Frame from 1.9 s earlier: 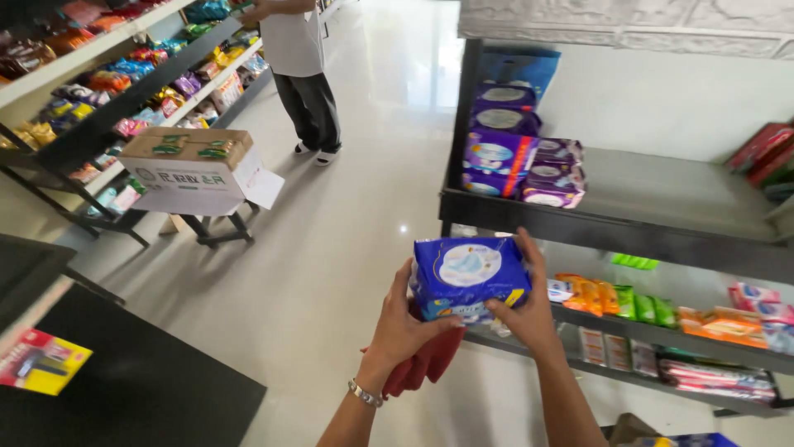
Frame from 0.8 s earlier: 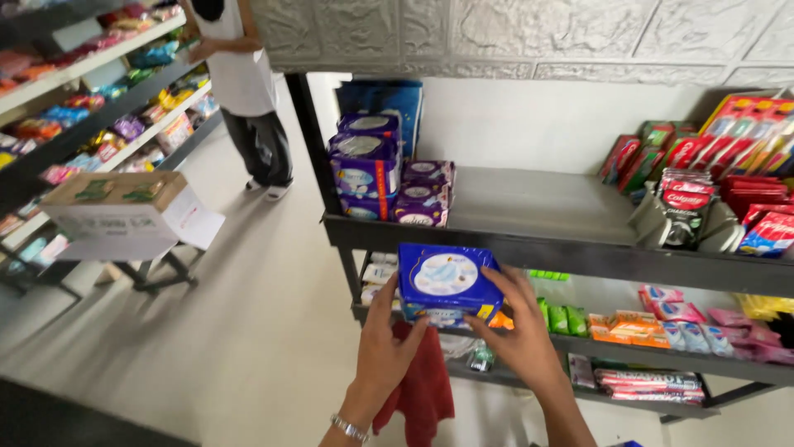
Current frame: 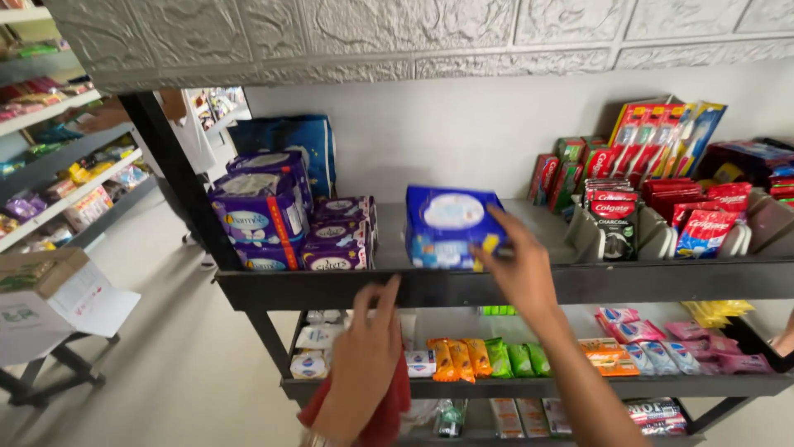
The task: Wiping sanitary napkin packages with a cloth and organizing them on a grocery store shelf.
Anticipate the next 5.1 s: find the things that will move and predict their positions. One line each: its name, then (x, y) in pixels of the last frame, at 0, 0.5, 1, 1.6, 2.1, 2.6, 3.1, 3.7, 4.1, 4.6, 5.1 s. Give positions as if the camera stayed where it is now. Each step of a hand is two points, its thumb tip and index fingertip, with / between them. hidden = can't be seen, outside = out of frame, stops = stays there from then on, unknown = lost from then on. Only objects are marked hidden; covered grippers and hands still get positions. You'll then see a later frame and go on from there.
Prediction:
red cloth: (378, 404) (421, 346) (420, 347) outside outside outside outside outside outside outside outside
blue sanitary napkin pack: (453, 227) (407, 229) (407, 228) (402, 238) (402, 238) hidden hidden hidden hidden hidden hidden
left hand: (394, 320)/(393, 278) (418, 257)/(417, 220) (413, 260)/(411, 221) (493, 435)/(516, 410) outside outside outside outside outside outside outside
right hand: (473, 248)/(491, 206) (427, 245)/(434, 208) (427, 251)/(444, 207) outside/(465, 422) outside outside outside outside outside outside unknown

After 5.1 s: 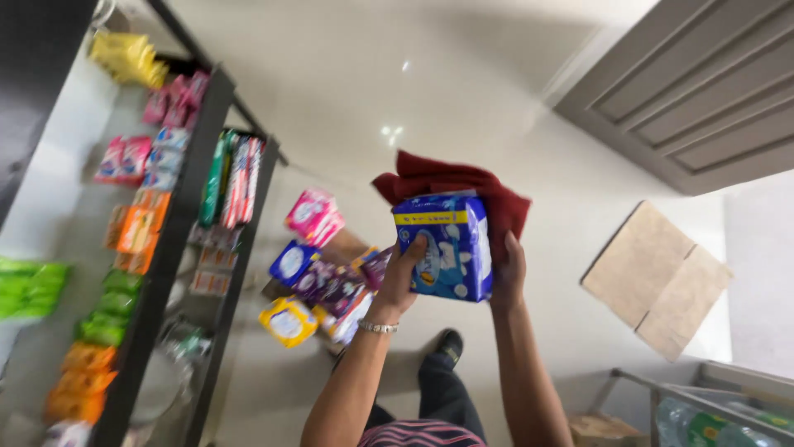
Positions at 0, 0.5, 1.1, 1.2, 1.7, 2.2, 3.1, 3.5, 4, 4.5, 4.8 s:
red cloth: (465, 186) (631, 221) (578, 25) (590, 10) outside (498, 100) (485, 405) outside outside outside outside
blue sanitary napkin pack: (444, 246) (561, 243) (547, 91) (534, 67) (485, 102) (411, 175) outside outside outside outside outside
left hand: (416, 241)/(428, 226) (626, 236)/(588, 176) (593, 61)/(528, 18) (601, 41)/outside (540, 75)/(486, 38) (482, 207)/(406, 227) outside outside outside outside outside
right hand: (510, 235)/(480, 226) (618, 283)/(602, 245) (604, 71)/(556, 69) (581, 49)/(547, 45) (531, 3)/(485, 11) (539, 133)/(480, 141) (519, 402)/(442, 424) outside outside outside outside

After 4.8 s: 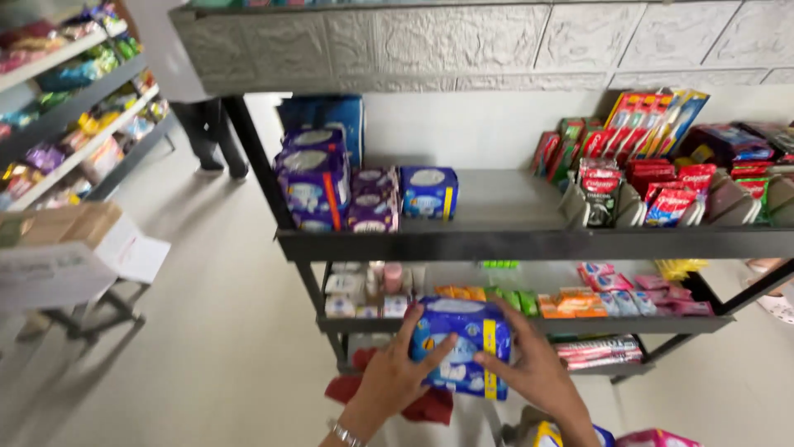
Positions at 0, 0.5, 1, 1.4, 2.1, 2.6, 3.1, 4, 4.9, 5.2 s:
red cloth: (416, 397) (414, 325) (437, 274) (436, 289) (438, 288) (435, 289) (439, 280) outside outside outside
blue sanitary napkin pack: (462, 346) (474, 227) (449, 184) (444, 194) (433, 197) (429, 200) (413, 196) hidden hidden hidden
left hand: (436, 378)/(454, 337) (416, 300)/(410, 263) (425, 238)/(426, 198) (425, 250)/(429, 215) (430, 249)/(436, 214) (430, 241)/(430, 214) (437, 226)/(428, 208) (544, 438)/(573, 427) outside outside
right hand: (474, 358)/(495, 290) (489, 267)/(509, 231) (455, 219)/(459, 172) (455, 237)/(462, 177) (445, 196)/(457, 189) (434, 190)/(442, 165) (391, 175)/(395, 166) outside outside outside

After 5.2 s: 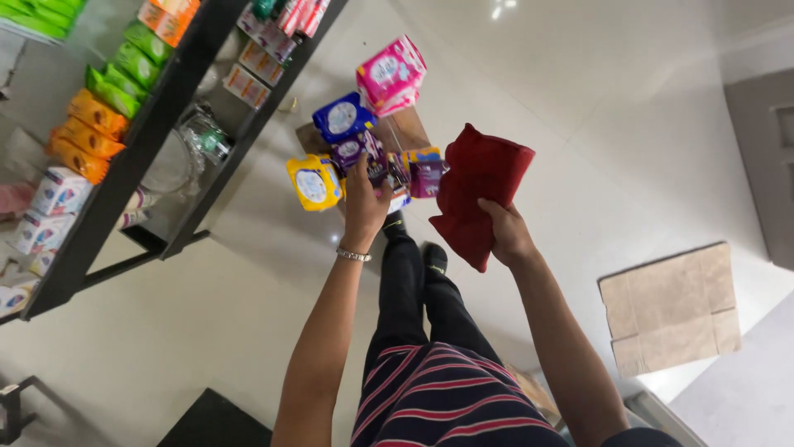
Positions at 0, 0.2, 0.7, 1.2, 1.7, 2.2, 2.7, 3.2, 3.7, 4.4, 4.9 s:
red cloth: (479, 192) (451, 168) (423, 142) (412, 148) (389, 180) (213, 414) outside outside outside outside outside
blue sanitary napkin pack: (342, 117) (342, 117) (336, 119) (332, 88) (334, 236) outside outside outside outside outside outside
left hand: (387, 181)/(365, 152) (358, 134)/(342, 107) (380, 114)/(358, 86) (347, 100)/(302, 68) (268, 248)/(255, 198) outside outside outside outside outside outside
right hand: (479, 202)/(480, 191) (463, 162)/(458, 156) (436, 138)/(435, 131) (425, 149)/(418, 141) (411, 261)/(383, 212) outside/(252, 406) outside outside outside outside outside

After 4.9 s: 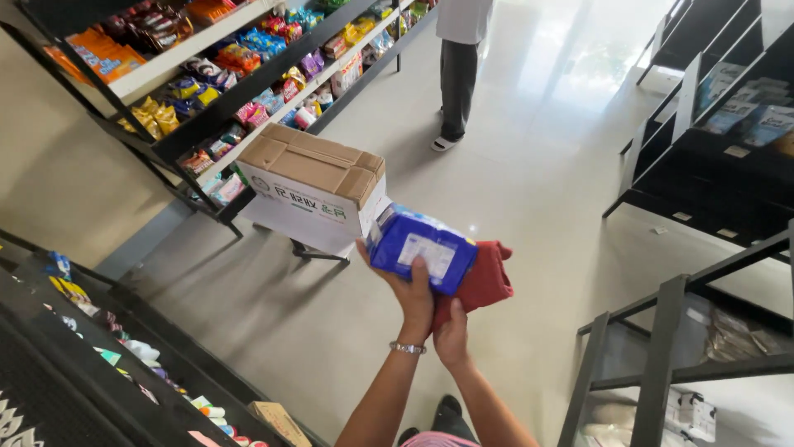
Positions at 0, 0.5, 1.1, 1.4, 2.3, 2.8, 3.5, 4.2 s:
red cloth: (481, 281) (496, 202) (521, 210) (516, 194) (521, 178) (522, 156) (530, 195) (505, 148)
blue sanitary napkin pack: (422, 250) (484, 262) (478, 178) (477, 149) (482, 171) (483, 183) (485, 203) (463, 184)
left hand: (420, 257)/(360, 242) (475, 247)/(466, 217) (472, 167)/(429, 152) (490, 180)/(473, 121) (482, 176)/(452, 125) (478, 175)/(462, 142) (495, 178)/(473, 149) (471, 166)/(477, 163)
right hand: (457, 301)/(447, 276) (522, 249)/(504, 229) (519, 227)/(508, 213) (500, 205)/(504, 188) (502, 180)/(505, 177) (515, 175)/(512, 170) (524, 218)/(497, 212) (503, 188)/(506, 163)

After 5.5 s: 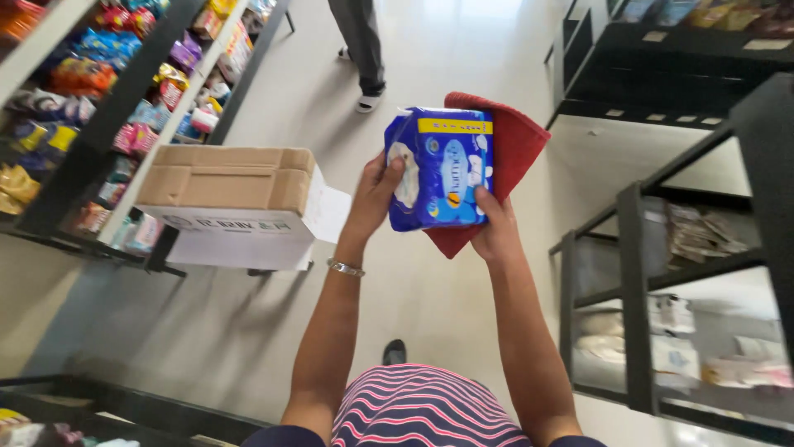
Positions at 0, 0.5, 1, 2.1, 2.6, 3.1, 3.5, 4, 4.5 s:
red cloth: (506, 155) (567, 262) (633, 398) outside outside outside outside outside outside
blue sanitary napkin pack: (440, 169) (535, 330) (556, 426) outside outside outside outside outside outside
left hand: (399, 162)/(412, 169) (546, 374)/(490, 285) (524, 444)/(464, 401) outside outside outside outside outside outside
right hand: (480, 189)/(479, 163) (581, 304)/(555, 273) (606, 431)/(586, 384) outside outside outside outside outside outside

